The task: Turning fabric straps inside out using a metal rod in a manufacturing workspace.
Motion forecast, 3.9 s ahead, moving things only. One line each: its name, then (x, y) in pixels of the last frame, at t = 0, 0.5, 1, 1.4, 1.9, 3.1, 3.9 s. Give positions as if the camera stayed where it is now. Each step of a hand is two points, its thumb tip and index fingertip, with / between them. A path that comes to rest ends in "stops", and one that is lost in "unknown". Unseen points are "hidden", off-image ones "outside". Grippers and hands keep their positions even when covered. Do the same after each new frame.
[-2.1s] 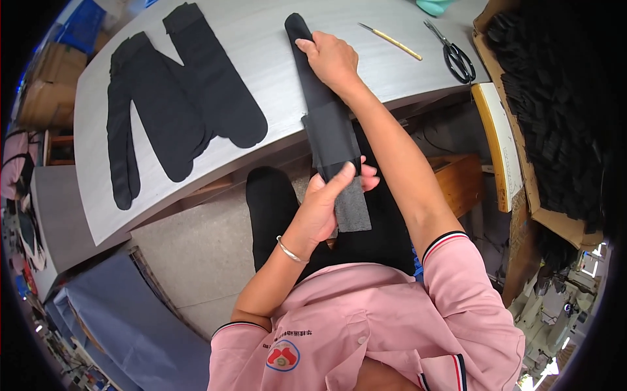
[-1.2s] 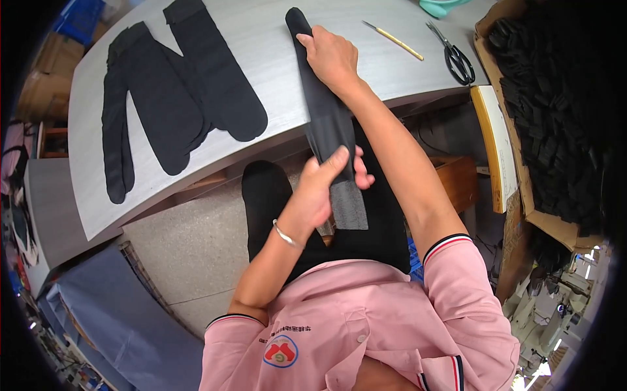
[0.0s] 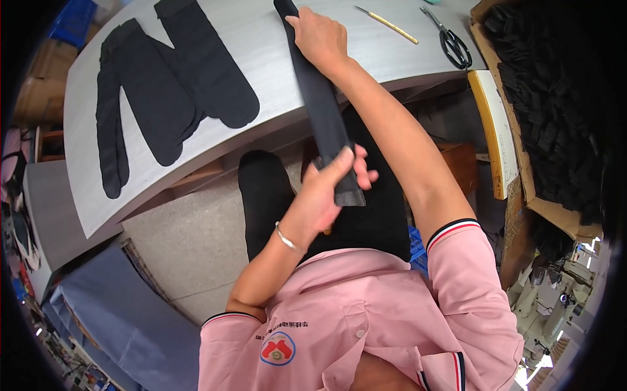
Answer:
black fabric strap sleeve: (320, 100) (319, 102) (313, 107) (307, 93) (311, 87) (322, 103) (325, 112)
left hand: (346, 148)/(361, 152) (341, 147)/(360, 145) (297, 202)/(301, 194) (320, 160)/(309, 152) (322, 145)/(323, 145) (310, 34)/(303, 14) (301, 48)/(290, 33)
right hand: (287, 19)/(305, 27) (289, 14)/(303, 21) (292, 8)/(306, 14) (322, 74)/(325, 77) (341, 149)/(338, 156) (360, 180)/(366, 194) (363, 165)/(365, 152)

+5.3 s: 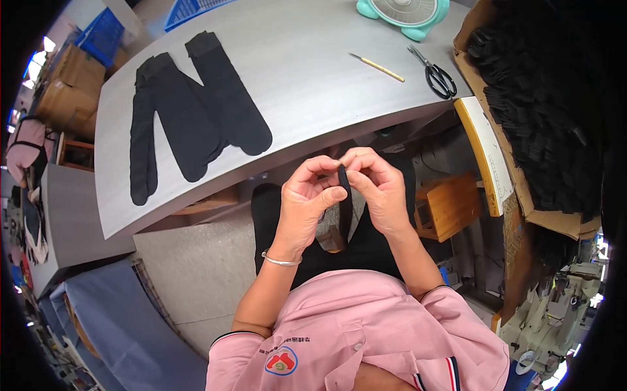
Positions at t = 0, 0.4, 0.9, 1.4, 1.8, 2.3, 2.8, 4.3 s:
black fabric strap sleeve: (345, 198) (325, 175) (320, 174) (331, 191) (331, 203) (341, 207) (337, 153) (308, 122)
wooden-handled awl: (379, 67) (379, 67) (375, 66) (356, 166) (358, 182) (361, 175) (362, 167) (362, 220)
left hand: (346, 191)/(337, 165) (324, 151)/(325, 144) (321, 153)/(322, 150) (334, 174)/(337, 164) (339, 189)/(342, 179) (343, 187)/(347, 181) (339, 83)/(340, 81) (334, 157)/(315, 146)
right hand: (347, 178)/(348, 173) (377, 101)/(380, 88) (375, 68)/(378, 65) (360, 171)/(350, 159) (368, 185)/(359, 178) (363, 177)/(355, 168) (333, 175)/(331, 176) (355, 200)/(358, 186)

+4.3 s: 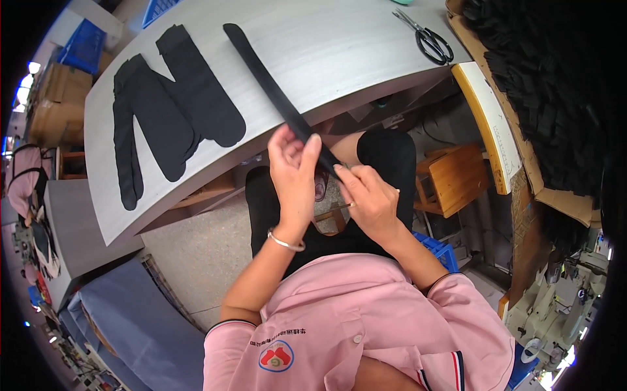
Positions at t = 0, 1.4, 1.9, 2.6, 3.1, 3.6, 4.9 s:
black fabric strap sleeve: (282, 103) (316, 131) (310, 130) (323, 124) (315, 118) (327, 122) (422, 284)
wooden-handled awl: (350, 204) (368, 177) (362, 167) (366, 162) (373, 182) (382, 186) (424, 321)
left hand: (313, 138)/(294, 127) (334, 203)/(332, 200) (328, 193)/(324, 195) (343, 193)/(345, 188) (338, 186)/(338, 182) (339, 192)/(334, 182) (387, 136)/(394, 136)
right hand: (342, 183)/(343, 168) (339, 179)/(342, 181) (333, 167)/(331, 169) (338, 161)/(343, 162) (345, 189)/(347, 183) (356, 192)/(353, 186) (412, 313)/(411, 309)

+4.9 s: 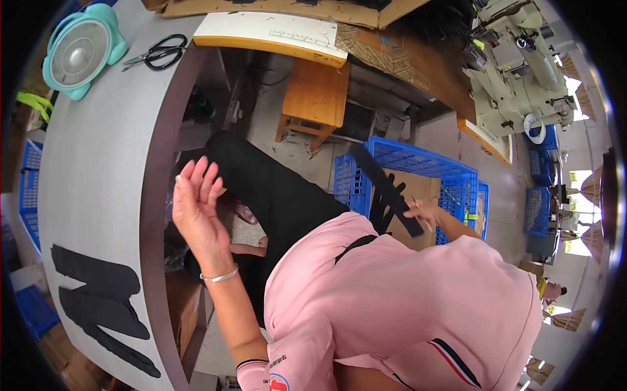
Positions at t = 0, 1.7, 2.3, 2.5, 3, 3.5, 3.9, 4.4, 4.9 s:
wooden-handled awl: (419, 210) (112, 136) stops
gray foam strip: hidden hidden outside (121, 81) (146, 213) (186, 192) (206, 187) (187, 200) (155, 230)
black fabric strap sleeve: (98, 268) (98, 268) (98, 268) (98, 268) (98, 268) (98, 268) (98, 268) (98, 268) (106, 221)
black fabric strap sleeve: (95, 281) (84, 256) (82, 258) (86, 263) (95, 261) stops
left hand: (180, 178)/(193, 162) (131, 252)/(118, 246) (133, 246)/(118, 243) (137, 252)/(120, 250) (152, 234)/(156, 222) (189, 202)/(188, 192) (198, 191)/(207, 190) (161, 235)/(145, 236) (139, 250)/(136, 243)
right hand: (404, 216)/(401, 213) outside outside (191, 142)/(172, 147) (231, 223)/(212, 229) (284, 191)/(278, 185) (268, 130)/(262, 105) (180, 198)/(174, 193) (154, 236)/(131, 215)

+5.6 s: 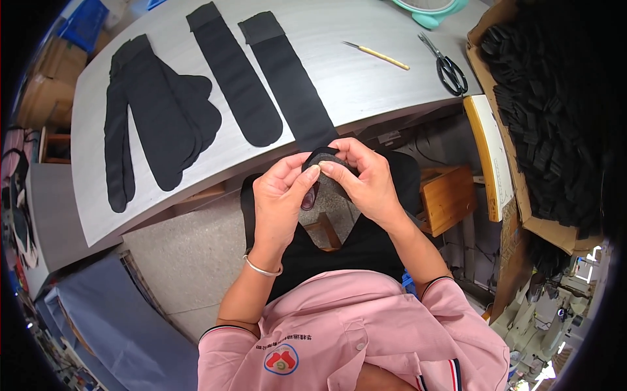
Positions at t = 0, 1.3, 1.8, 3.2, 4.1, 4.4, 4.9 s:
gray foam strip: (333, 164) (347, 185) (351, 197) (354, 195) (373, 216) (361, 210) (360, 216)
black fabric strap sleeve: (292, 86) (295, 96) (295, 97) (302, 96) (299, 102) (299, 105) (305, 105)
left hand: (315, 168)/(315, 154) (324, 172)/(328, 170) (331, 172)/(333, 174) (343, 177)/(342, 176) (340, 164)/(344, 159) (354, 169)/(353, 163) (363, 177)/(363, 171)
right hand: (325, 168)/(327, 155) (340, 169)/(353, 156) (337, 184)/(341, 180) (354, 170)/(355, 163) (357, 175)/(363, 166) (356, 176)/(369, 168) (355, 177)/(359, 169)

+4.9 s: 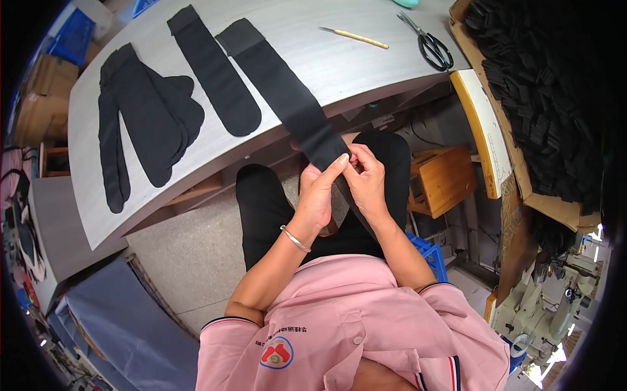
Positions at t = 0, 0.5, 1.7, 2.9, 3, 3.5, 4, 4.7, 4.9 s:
gray foam strip: (349, 198) (341, 190) (345, 147) (341, 136) (394, 195) (398, 192) (405, 202) (351, 153) hidden
black fabric strap sleeve: (284, 93) (282, 90) (280, 66) (265, 63) (271, 65) (289, 70) (293, 85) (289, 88) (295, 79)
left hand: (346, 158)/(347, 152) (337, 147)/(344, 143) (334, 129)/(346, 135) (308, 83)/(322, 92) (320, 94)/(332, 104) (333, 108)/(351, 117) (342, 119)/(352, 127) (323, 108)/(334, 117) (329, 107)/(341, 119)
right hand: (341, 160)/(343, 151) (337, 156)/(341, 142) (342, 162)/(331, 137) (343, 157)/(325, 117) (343, 151)/(329, 122) (342, 144)/(332, 122) (345, 158)/(350, 162) (350, 172)/(340, 151) (339, 148)/(337, 144)

